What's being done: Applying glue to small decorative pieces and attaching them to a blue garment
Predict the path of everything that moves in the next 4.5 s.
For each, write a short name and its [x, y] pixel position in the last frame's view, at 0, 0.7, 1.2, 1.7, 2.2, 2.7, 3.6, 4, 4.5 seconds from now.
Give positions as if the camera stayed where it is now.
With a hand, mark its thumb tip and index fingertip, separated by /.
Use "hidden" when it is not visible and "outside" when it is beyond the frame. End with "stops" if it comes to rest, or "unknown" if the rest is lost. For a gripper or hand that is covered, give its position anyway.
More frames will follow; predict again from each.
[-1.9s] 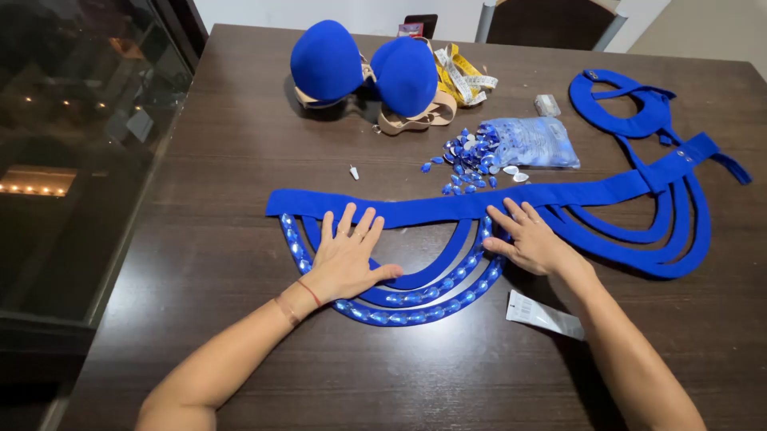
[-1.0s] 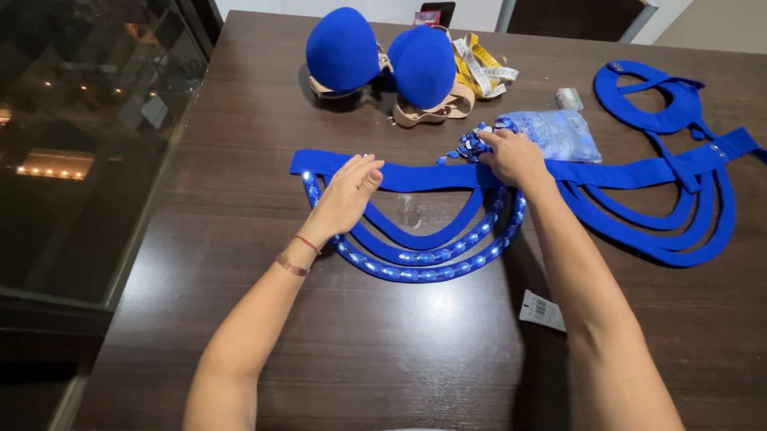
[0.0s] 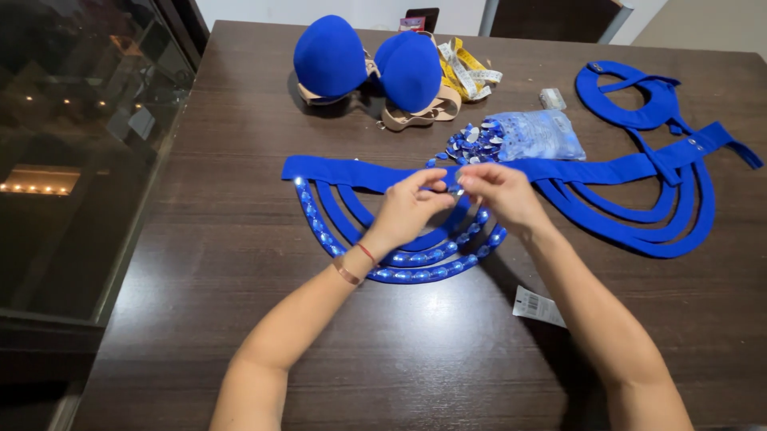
B-7000 glue tube: [549, 311] [549, 311] [549, 311] [546, 306] [522, 240] [520, 302] [519, 307] [519, 311] [520, 315]
blue teardrop rhinestone: hidden [438, 303] [432, 304] [444, 294] [440, 278] stops
blue teardrop rhinestone: hidden [456, 295] [453, 307] [442, 305] [432, 303] stops
left hand: [451, 200]/[444, 172] [440, 308]/[440, 298] [458, 317]/[458, 304] [447, 305]/[445, 292] [440, 287]/[440, 269] [441, 294]/[443, 276] stops
right hand: [461, 182]/[461, 170] [462, 301]/[461, 290] [455, 312]/[463, 289] [550, 325]/[546, 297] [503, 251]/[495, 240] [465, 295]/[487, 293] [474, 295]/[485, 298] [472, 294]/[475, 297] [474, 297]/[477, 300]

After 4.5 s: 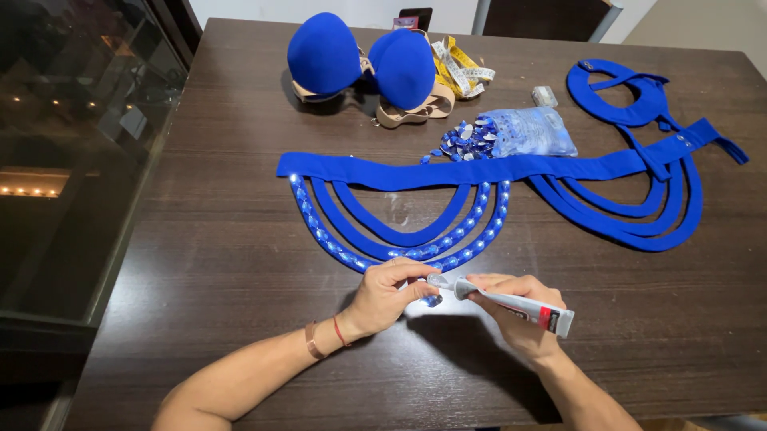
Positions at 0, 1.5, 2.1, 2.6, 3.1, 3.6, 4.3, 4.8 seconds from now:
B-7000 glue tube: [515, 305] [506, 258] [547, 255] [561, 252] [566, 250] [567, 250] [532, 238] [547, 246]
blue teardrop rhinestone: [437, 280] [411, 245] [383, 251] [383, 250] [385, 250] [385, 252] [377, 250] [377, 250]
left hand: [435, 290]/[436, 273] [413, 255]/[411, 237] [378, 258]/[384, 248] [376, 258]/[382, 252] [377, 252]/[381, 250] [376, 252]/[382, 250] [430, 308]/[422, 307] [435, 311]/[434, 297]
right hand: [469, 293]/[472, 295] [489, 284]/[499, 248] [543, 276]/[546, 245] [554, 275]/[561, 247] [557, 273]/[567, 243] [556, 274]/[567, 245] [525, 246]/[523, 242] [530, 252]/[529, 236]

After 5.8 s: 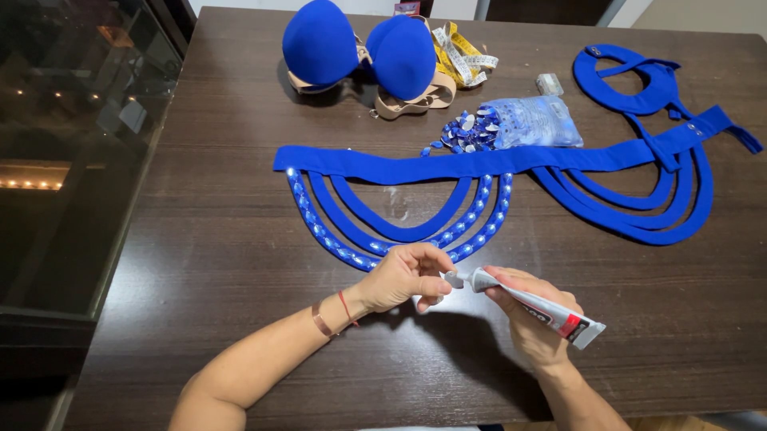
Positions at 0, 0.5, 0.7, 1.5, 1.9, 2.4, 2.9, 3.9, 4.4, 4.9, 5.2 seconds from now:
B-7000 glue tube: [537, 308] [537, 311] [538, 309] [541, 311] [555, 296] [550, 298] [529, 297] [560, 302] stops
blue teardrop rhinestone: [454, 280] [455, 279] [454, 279] [451, 276] [449, 275] [451, 281] [416, 265] [364, 242] stops
left hand: [448, 289]/[450, 274] [449, 290]/[453, 273] [447, 289]/[451, 273] [447, 288]/[448, 270] [445, 282]/[447, 269] [446, 289]/[449, 274] [388, 238]/[392, 227] [356, 245]/[361, 246] [358, 244]/[367, 245] [351, 240]/[363, 235] [359, 241]/[364, 241]
right hand: [490, 293]/[497, 281] [486, 297]/[494, 287] [490, 292]/[498, 284] [492, 294]/[498, 287] [505, 283]/[508, 270] [503, 291]/[506, 277] [497, 282]/[497, 271] [519, 274]/[525, 269] stops

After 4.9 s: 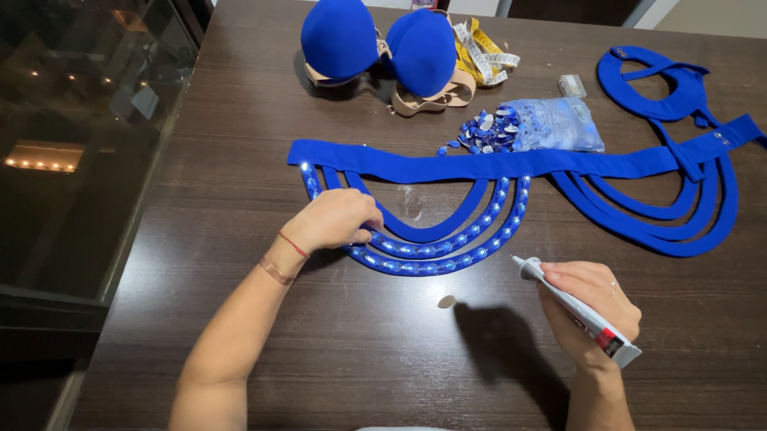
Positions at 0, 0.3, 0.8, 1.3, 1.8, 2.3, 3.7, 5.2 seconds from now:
B-7000 glue tube: [581, 312] [581, 314] [582, 312] [634, 305] [644, 306] [539, 275] [573, 298] [558, 321]
blue teardrop rhinestone: [447, 302] [447, 302] [447, 302] [454, 298] [462, 294] [469, 290] [470, 274] [473, 273]
left hand: [365, 235]/[377, 232] [373, 237]/[377, 238] [374, 240]/[378, 237] [452, 317]/[447, 295] [435, 313]/[440, 313] [468, 296]/[483, 283] [465, 285]/[460, 249] [466, 286]/[457, 252]
right hand: [537, 282]/[544, 278] [535, 284]/[544, 279] [537, 284]/[544, 279] [586, 281]/[599, 270] [593, 280]/[609, 269] [519, 278]/[518, 264] [526, 283]/[537, 271] [509, 293]/[516, 289]

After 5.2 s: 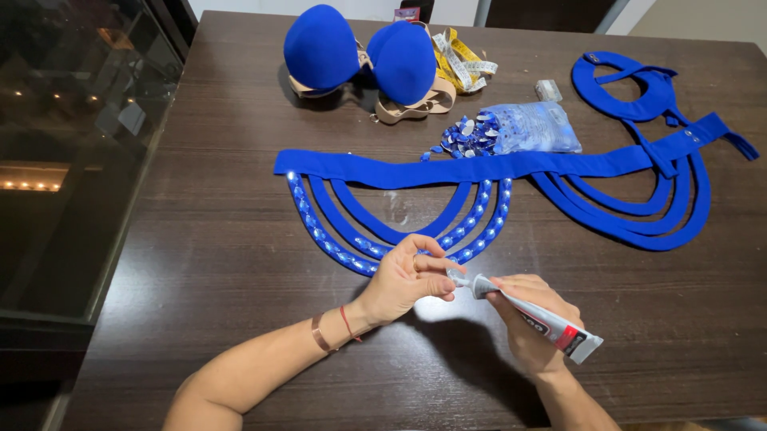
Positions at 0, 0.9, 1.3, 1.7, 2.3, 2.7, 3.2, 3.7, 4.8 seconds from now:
B-7000 glue tube: [537, 318] [542, 319] [549, 301] [532, 335] [469, 297] stops
blue teardrop rhinestone: [457, 277] [454, 273] [449, 269] [445, 262] [416, 240] [434, 267] [446, 268] [441, 269] [350, 230]
left hand: [451, 289]/[441, 256] [449, 287]/[441, 256] [446, 278]/[439, 253] [441, 271]/[436, 254] [416, 234]/[409, 223] [440, 276]/[426, 242] [443, 272]/[450, 251] [440, 270]/[448, 255] [349, 241]/[351, 232]
right hand: [492, 294]/[498, 290] [496, 295]/[501, 292] [504, 291]/[509, 281] [497, 298]/[492, 292] [441, 309]/[463, 260] [439, 287]/[443, 236] [450, 282]/[454, 225] [448, 278]/[439, 229] [494, 292]/[502, 223]

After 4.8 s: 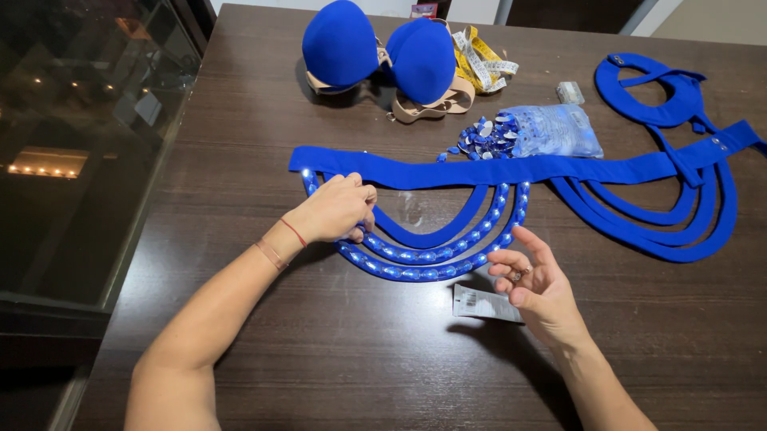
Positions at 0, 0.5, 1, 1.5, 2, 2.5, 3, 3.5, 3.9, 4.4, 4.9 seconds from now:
B-7000 glue tube: [491, 305] [491, 305] [491, 305] [495, 307] [494, 308] [494, 291] [512, 269] [525, 240] [527, 257] [519, 269] [554, 276]
blue teardrop rhinestone: hidden hidden hidden hidden hidden [473, 131] [470, 136] [472, 250] [466, 265] [466, 272] [467, 280]
left hand: [361, 240]/[363, 231] [356, 243]/[367, 229] [357, 233]/[358, 228] [420, 177]/[420, 176] [459, 140]/[464, 144] [464, 139]/[465, 145] [466, 135]/[471, 138] [467, 259]/[473, 247] [469, 286]/[472, 262] [469, 287]/[469, 261] [464, 292]/[466, 272]
right hand: [508, 298]/[519, 229] [510, 301]/[519, 230] [512, 299]/[519, 229] [503, 329]/[502, 289] [505, 330]/[495, 292] [513, 301]/[502, 295] [508, 290]/[501, 277] [505, 242]/[489, 241] [501, 256]/[489, 249] [490, 263]/[486, 253] [514, 270]/[509, 258]

